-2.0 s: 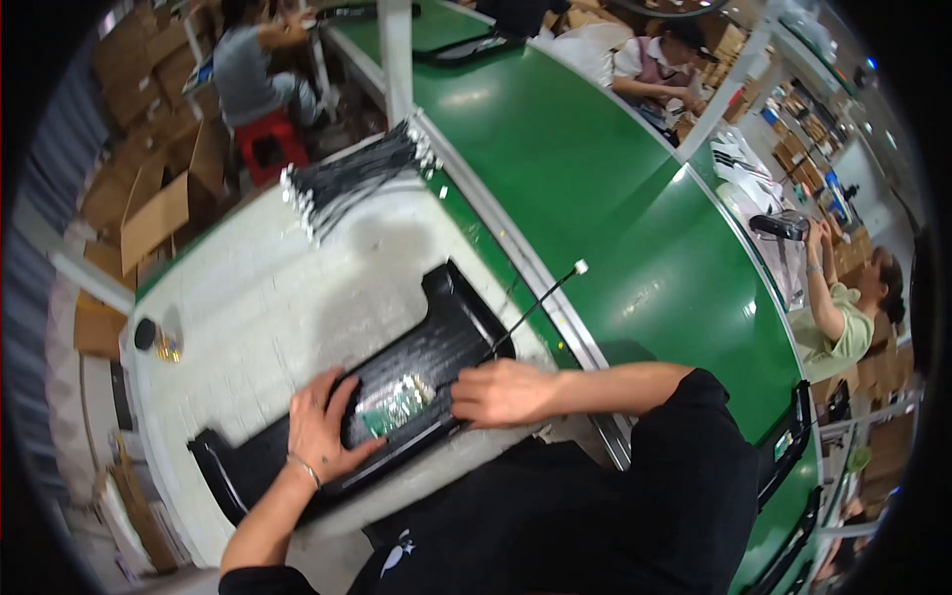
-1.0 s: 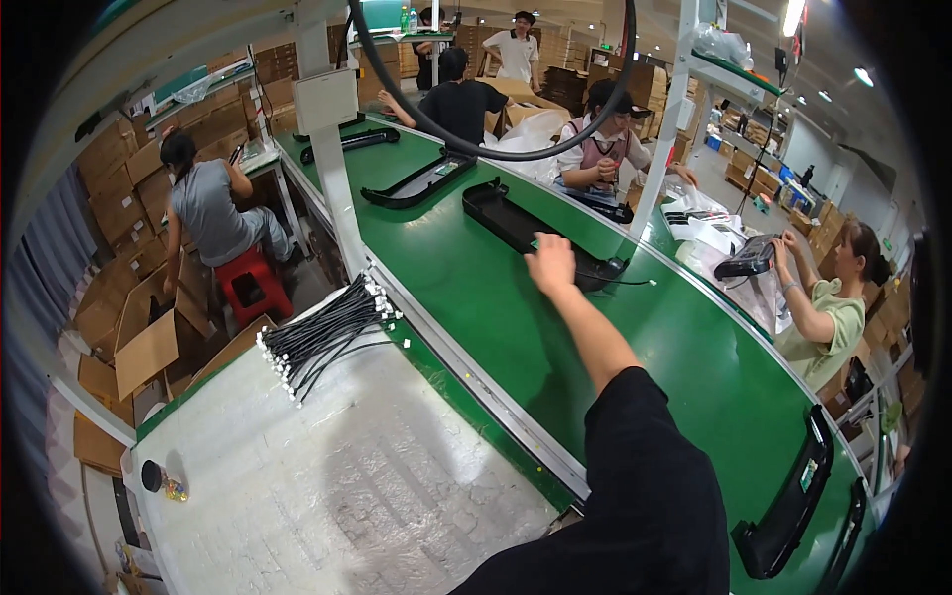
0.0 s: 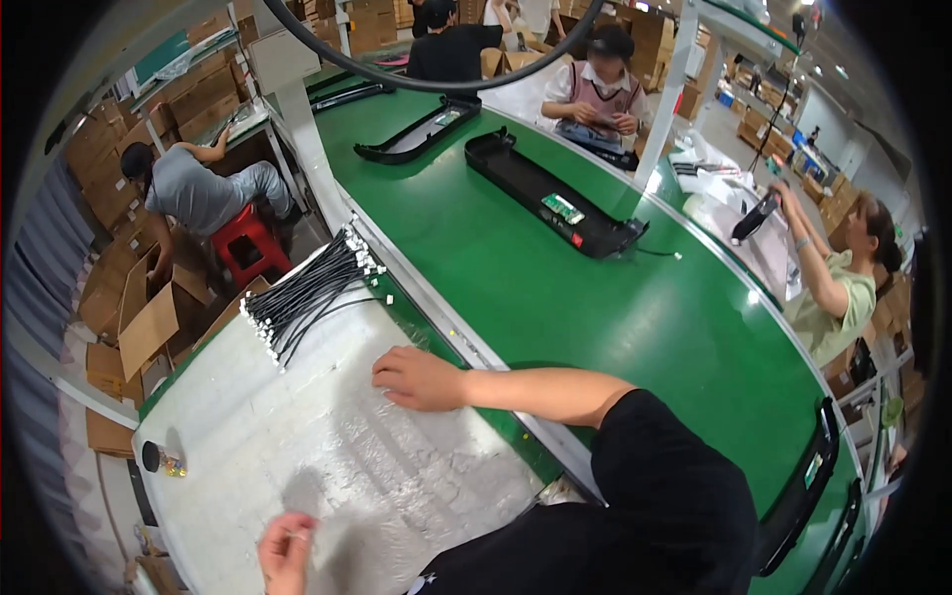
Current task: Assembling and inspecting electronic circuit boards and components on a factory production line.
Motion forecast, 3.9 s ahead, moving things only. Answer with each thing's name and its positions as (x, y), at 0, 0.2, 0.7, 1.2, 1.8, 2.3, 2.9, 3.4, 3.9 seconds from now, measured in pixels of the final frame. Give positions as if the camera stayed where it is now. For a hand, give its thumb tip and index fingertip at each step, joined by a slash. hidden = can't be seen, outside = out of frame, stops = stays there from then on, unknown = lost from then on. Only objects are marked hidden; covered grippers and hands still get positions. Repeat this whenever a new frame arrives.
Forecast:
clear plastic candy jar: (170, 463) (170, 463) (170, 463) (265, 456) (280, 523) (263, 495) (242, 455) (271, 453) (178, 454)
round black jar lid: (150, 457) (150, 457) (150, 457) (266, 437) (280, 521) (284, 482) (290, 438) stops
green and gold wrapped candy: hidden hidden hidden hidden hidden hidden (232, 463) (236, 437) (241, 410)
left hand: (313, 538)/(314, 527) (201, 496)/(177, 482) (179, 455)/(145, 466) (290, 452)/(263, 435) (289, 522)/(293, 479) (314, 481)/(308, 436) (267, 471)/(218, 432) (276, 458)/(245, 427) (194, 445)/(171, 442)
right hand: (392, 399)/(379, 386) (403, 385)/(390, 372) (362, 377)/(348, 370) (250, 459)/(265, 428) (301, 538)/(269, 540) outside/(276, 594) (259, 437)/(253, 423) (266, 455)/(255, 445) (255, 415)/(252, 407)

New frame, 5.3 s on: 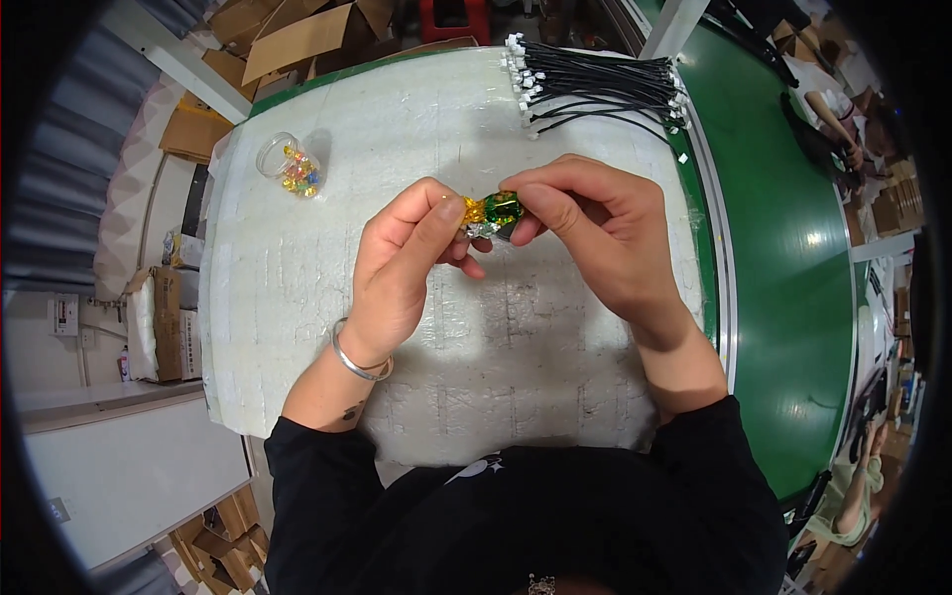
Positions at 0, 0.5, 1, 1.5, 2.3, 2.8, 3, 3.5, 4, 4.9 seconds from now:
clear plastic candy jar: (290, 165) (290, 165) (290, 165) (290, 165) (290, 165) (290, 165) (290, 165) (290, 165) (243, 156) (296, 149)
round black jar lid: (514, 218) (514, 218) (514, 218) (514, 218) (514, 218) (514, 218) (514, 218) (501, 199) (226, 128) (279, 121)
green and gold wrapped candy: (495, 211) (497, 214) (484, 219) (789, 552) (825, 393) (819, 304) (793, 173) (602, 196) hidden hidden
left hand: (444, 195)/(471, 223) (488, 239)/(489, 216) (490, 255)/(485, 234) (726, 562)/(724, 538) (875, 449)/(844, 435) (790, 274)/(805, 243) (626, 138)/(631, 100) (506, 216)/(506, 169) (265, 116)/(260, 108) (293, 114)/(284, 94)
right hand: (520, 205)/(510, 191) (512, 194)/(504, 204) (508, 193)/(481, 218) (790, 571)/(731, 546) (864, 512)/(830, 501) (843, 343)/(857, 282) (806, 207)/(811, 171) (608, 204)/(609, 185) (640, 480)/(641, 479) (614, 451)/(613, 442)

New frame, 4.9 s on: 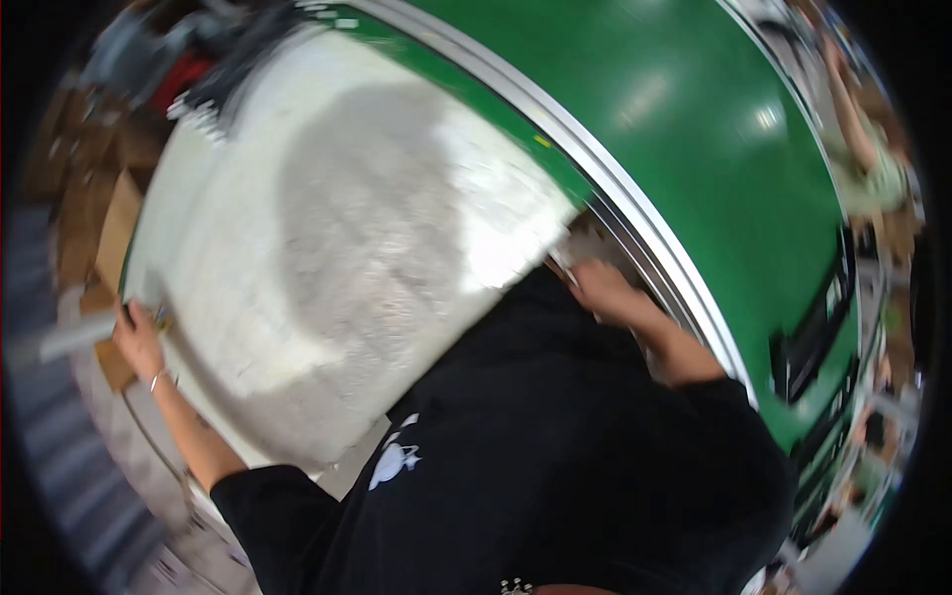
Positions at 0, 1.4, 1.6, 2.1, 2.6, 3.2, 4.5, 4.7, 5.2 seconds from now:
black plastic panel with circuit board: outside outside outside outside (388, 143) (313, 334) (306, 318) (307, 320) (297, 339)
clear plastic candy jar: (155, 317) (165, 334) (159, 336) (163, 329) (159, 329) (165, 396) stops
round black jar lid: (129, 315) (137, 324) (130, 324) (136, 321) (133, 322) (143, 407) stops
black cable with white connectors: hidden hidden hidden hidden hidden hidden (233, 26) (267, 24) (314, 229)
left hand: (132, 303)/(119, 297) (151, 324)/(148, 323) (144, 327)/(142, 328) (150, 325)/(143, 321) (149, 312)/(144, 312) (161, 373)/(141, 369) (338, 426)/(334, 408) (337, 425)/(332, 405) (305, 306)/(310, 294)
right hand: (574, 286)/(569, 278) outside outside outside (674, 299)/(695, 298) (390, 99)/(376, 116) (151, 16)/(156, 22) (148, 19)/(151, 28) (300, 222)/(329, 213)

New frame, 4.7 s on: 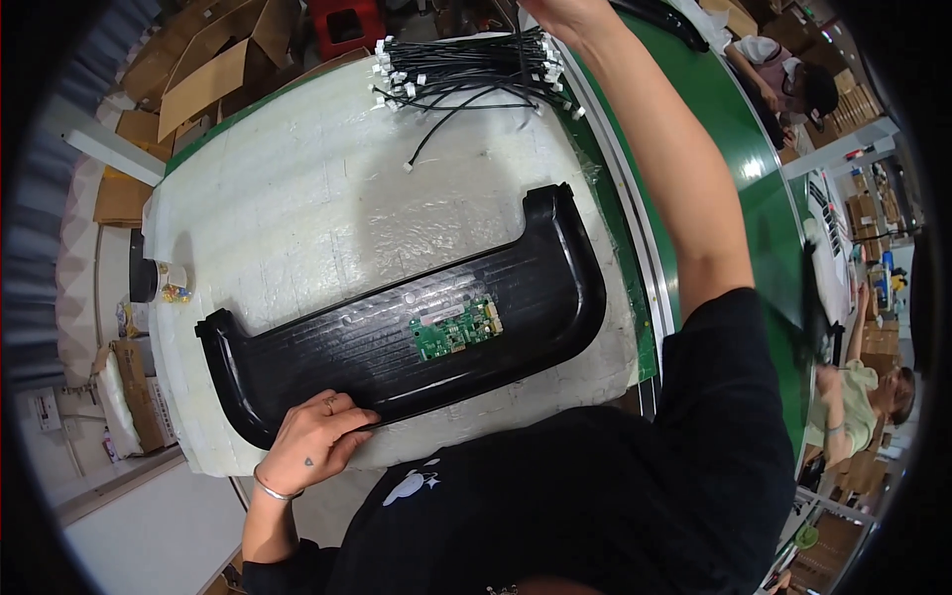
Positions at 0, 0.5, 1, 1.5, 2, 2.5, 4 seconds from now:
black plastic panel with circuit board: (405, 336) (417, 359) (417, 359) (417, 359) (418, 340) (493, 305) (787, 254)
black plastic panel with circuit board: (665, 21) (665, 21) (665, 21) (665, 21) (665, 21) (665, 21) (629, 151)
black cable with white connectors: (553, 74) (480, 277) (627, 281) (624, 274) (621, 264) (655, 239) hidden
left hand: (363, 435)/(373, 417) (432, 332)/(433, 322) (499, 303)/(497, 320) (443, 347)/(449, 278) (441, 348)/(451, 277) (314, 296)/(303, 195) (519, 216)/(539, 209)
right hand: outside (478, 265)/(498, 273) (515, 307)/(521, 300) (532, 316)/(535, 313) (525, 309)/(524, 308) (565, 364)/(566, 357) (640, 230)/(643, 221)

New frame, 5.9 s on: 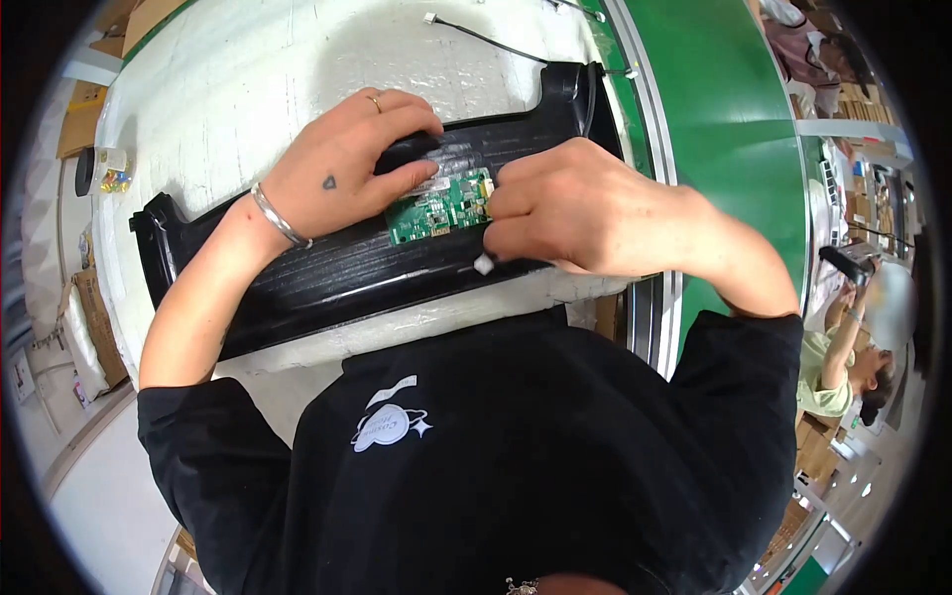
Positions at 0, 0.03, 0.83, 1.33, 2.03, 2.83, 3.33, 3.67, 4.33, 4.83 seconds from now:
black plastic panel with circuit board: (379, 245) (376, 242) (394, 226) (380, 224) (374, 212) (605, 99) (760, 117) (771, 162) stops
clear plastic candy jar: (112, 171) (112, 171) (112, 171) (112, 171) (112, 171) (112, 171) (112, 171) (167, 145) (326, 162) (367, 68)
round black jar lid: (85, 171) (85, 171) (85, 171) (85, 171) (85, 171) (85, 171) (85, 171) (138, 136) (262, 124) (172, 118)
left hand: (419, 169)/(433, 131) (416, 170)/(433, 131) (430, 232)/(455, 156) stops
right hand: (532, 240)/(534, 227) (534, 232)/(536, 220) (539, 214)/(537, 204) (543, 204)/(538, 196) (525, 214)/(526, 197) (693, 243)/(701, 237) (752, 150)/(774, 143) (500, 103)/(516, 35) (327, 200)/(324, 123) (349, 119)/(361, 32)

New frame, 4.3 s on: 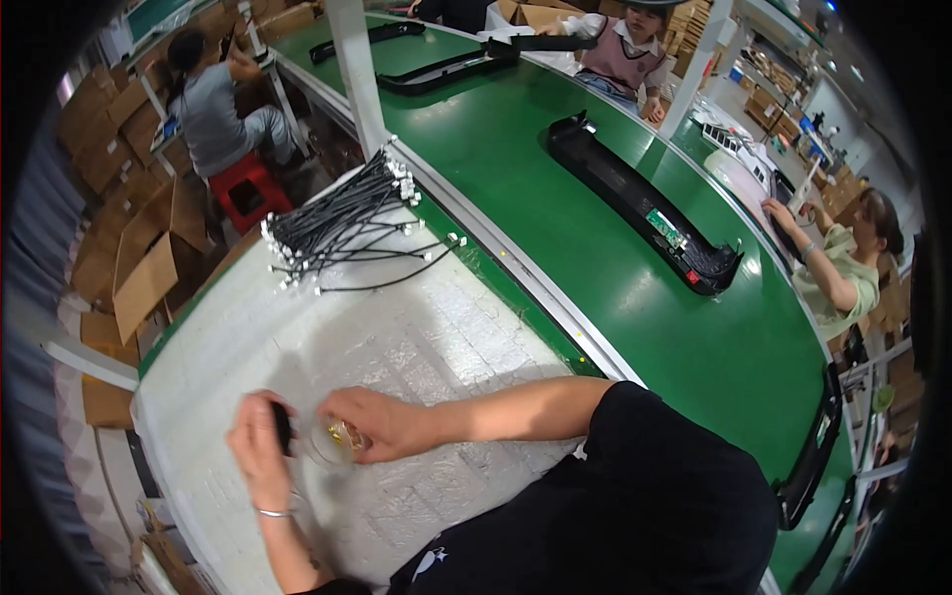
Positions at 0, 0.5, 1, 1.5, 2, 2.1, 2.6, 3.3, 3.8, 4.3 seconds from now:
black plastic panel with circuit board: (446, 68) (446, 68) (446, 68) (446, 68) (446, 68) (446, 68) (545, 116) (461, 260) (356, 460) (356, 460)
clear plastic candy jar: (333, 436) (327, 367) (342, 375) (206, 348) (199, 365) stops
round black jar lid: (281, 428) (209, 416) stops
red and gold wrapped candy: hidden hidden hidden (231, 384) (220, 374) (230, 373) (335, 411) (253, 465) (282, 474) (330, 440)
black cable with white connectors: (394, 280) (394, 280) (394, 280) (394, 280) (394, 280) (394, 280) (394, 280) (394, 280) (353, 266) (344, 272)
left hand: (260, 401)/(277, 406) (181, 393)/(179, 390) (333, 380)/(334, 370) (202, 367)/(213, 346) (195, 382)/(201, 359) (202, 376)/(211, 360) (318, 399)/(321, 394) (231, 446)/(250, 454) (280, 490)/(265, 472) (316, 459)/(311, 438)
right hand: (346, 460)/(320, 410) (334, 403)/(310, 340) (346, 405)/(315, 347) (225, 365)/(218, 334) (313, 246)/(307, 189) (419, 142)/(436, 111) (543, 134)/(544, 142) (598, 260)/(585, 243) (348, 287)/(348, 281) (334, 301)/(335, 297)

